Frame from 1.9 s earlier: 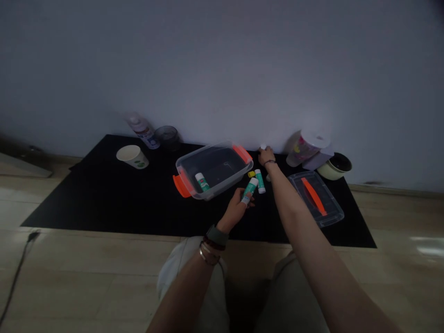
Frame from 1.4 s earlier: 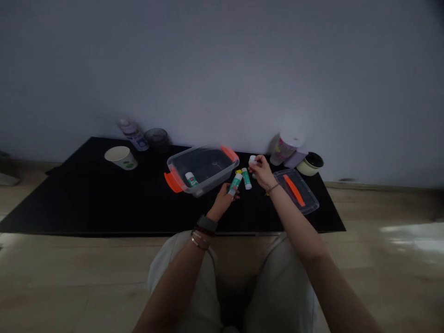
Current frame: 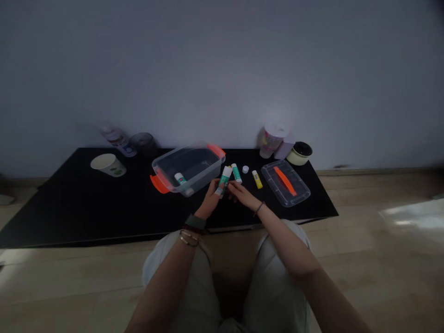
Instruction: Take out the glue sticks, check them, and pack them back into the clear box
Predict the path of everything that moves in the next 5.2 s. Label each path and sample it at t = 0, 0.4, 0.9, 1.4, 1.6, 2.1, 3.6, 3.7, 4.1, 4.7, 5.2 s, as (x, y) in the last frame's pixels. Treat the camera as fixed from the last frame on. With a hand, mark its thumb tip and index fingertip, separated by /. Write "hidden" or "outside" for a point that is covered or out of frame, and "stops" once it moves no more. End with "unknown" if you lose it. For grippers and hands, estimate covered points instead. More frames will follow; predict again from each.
green and white glue stick: (223, 181) (235, 181) (231, 192) (224, 195) (225, 197) (225, 200) (231, 195) (232, 196) (230, 195) (194, 161) (192, 170)
white glue stick cap: (228, 171) (239, 172) (226, 184) (218, 191) (221, 194) (221, 197) (227, 187) (228, 187) (226, 182) (189, 148) hidden
left hand: (227, 184)/(225, 183) (224, 185)/(223, 177) (223, 184)/(227, 180) (214, 179)/(219, 186) (220, 180)/(228, 186) (226, 183)/(233, 193) (228, 185)/(231, 183) (227, 185)/(232, 183) (228, 187)/(230, 183) (193, 153)/(187, 143) unknown
right hand: (228, 184)/(226, 186) (231, 178)/(231, 181) (218, 196)/(226, 199) (222, 202)/(225, 196) (225, 203)/(227, 196) (225, 206)/(227, 200) (223, 205)/(229, 204) (222, 206)/(229, 205) (219, 198)/(223, 200) (223, 200)/(223, 198) (223, 203)/(223, 200)

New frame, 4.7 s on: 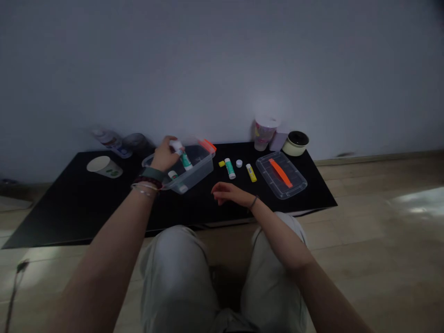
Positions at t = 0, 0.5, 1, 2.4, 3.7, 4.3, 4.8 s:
green and white glue stick: (184, 158) (184, 167) (183, 175) (179, 177) stops
green and white glue stick: (230, 168) (230, 168) (230, 168) (229, 165) (221, 179) stops
white glue stick cap: (177, 145) hidden hidden (175, 170) stops
white glue stick cap: (239, 163) (239, 163) (239, 163) (239, 163) (235, 170) (232, 168) (230, 167)
right hand: (212, 195)/(213, 194) (212, 198)/(213, 195) (212, 196)/(214, 194) (231, 174)/(233, 168) (237, 174)/(236, 171) (228, 173)/(230, 167) (229, 169)/(230, 163)

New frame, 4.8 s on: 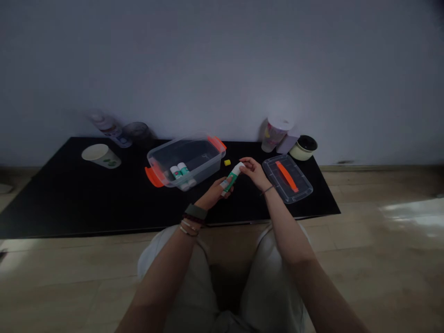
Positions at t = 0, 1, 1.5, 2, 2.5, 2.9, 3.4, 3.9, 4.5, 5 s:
green and white glue stick: (231, 179) (232, 172) (224, 192) (227, 194) (225, 196) (232, 185) (234, 190) (233, 186) (232, 189) (194, 150)
white glue stick cap: (239, 167) (234, 160) (217, 188) (221, 184) (225, 181) (228, 177) (231, 179) (229, 176) (230, 178) (186, 138)
left hand: (235, 177)/(233, 184) (229, 174)/(229, 178) (216, 165)/(226, 170) (229, 174)/(236, 179) (229, 176)/(236, 182) (230, 175)/(229, 172) (230, 177)/(234, 174) (233, 178)/(234, 172) (235, 185)/(236, 178) (193, 141)/(183, 133)
right hand: (238, 169)/(238, 162) (229, 171)/(231, 170) (218, 200)/(225, 198) (225, 200)/(229, 197) (222, 203)/(226, 201) (226, 191)/(228, 194) (221, 198)/(230, 197) (221, 192)/(229, 197) (220, 195)/(224, 195) (221, 191)/(224, 190)

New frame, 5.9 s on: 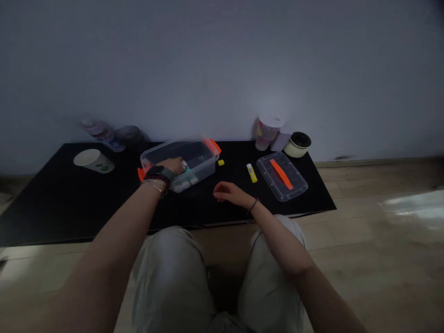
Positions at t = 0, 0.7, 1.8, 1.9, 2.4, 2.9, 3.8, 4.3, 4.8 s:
green and white glue stick: (183, 161) (182, 171) stops
yellow glue stick: (252, 173) (252, 173) (225, 178) (221, 180) (216, 178) (216, 177) (223, 182) stops
yellow glue stick cap: (221, 162) (221, 162) (221, 162) (221, 162) (221, 162) (224, 166) (228, 178) stops
white glue stick cap: (176, 151) (177, 163) stops
right hand: (211, 197)/(215, 194) (229, 184)/(229, 184) (225, 182)/(228, 170) (221, 185)/(223, 173) (227, 173)/(225, 166) (226, 171)/(224, 166) (227, 173)/(232, 183) (225, 174)/(231, 184) (229, 173)/(225, 171)

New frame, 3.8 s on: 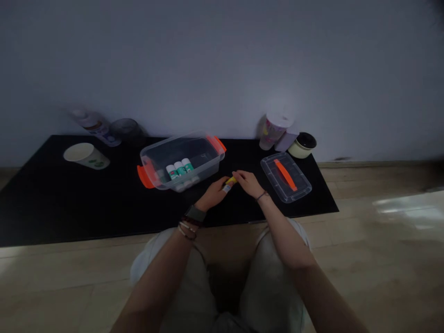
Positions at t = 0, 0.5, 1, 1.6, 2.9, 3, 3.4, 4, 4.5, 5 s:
clear plastic box with orange latches: (182, 163) (182, 163) (182, 163) (182, 163) (183, 162) (186, 162) (207, 166) (230, 175) stops
yellow glue stick: (230, 183) (227, 183) (230, 185) (233, 180) (243, 170) (247, 168) (224, 168) (237, 187) (242, 193) (242, 193)
yellow glue stick cap: (234, 179) (231, 179) (234, 181) hidden (253, 161) (259, 159) (229, 148) (236, 169) (241, 186) (241, 186)
left hand: (232, 183)/(233, 182) (230, 185)/(231, 182) (236, 185)/(235, 188) (231, 184)/(231, 177) (190, 179)/(194, 176) (191, 179)/(195, 176) (207, 182)/(212, 181) (225, 199)/(233, 197) (227, 198)/(233, 197) (228, 198)/(235, 191)
right hand: (232, 173)/(237, 183) (229, 173)/(235, 184) (234, 173)/(230, 171) (234, 170)/(233, 169) (250, 161)/(251, 156) (253, 158)/(256, 151) (224, 145)/(227, 143) (232, 176)/(237, 179) (254, 156)/(252, 156) (288, 182)/(293, 180)

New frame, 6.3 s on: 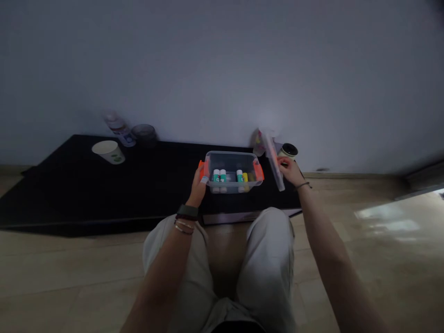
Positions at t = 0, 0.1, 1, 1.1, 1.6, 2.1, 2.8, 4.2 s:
clear lid with orange handle: (273, 160) (258, 160) (232, 164) (233, 164) (232, 167) (236, 166) stops
right hand: (276, 165)/(277, 167) (265, 165)/(268, 165) (240, 169)/(238, 163) (240, 169)/(237, 163) (237, 171)/(234, 161) (234, 169)/(235, 157) (250, 156)/(256, 159) (255, 157)/(251, 148)

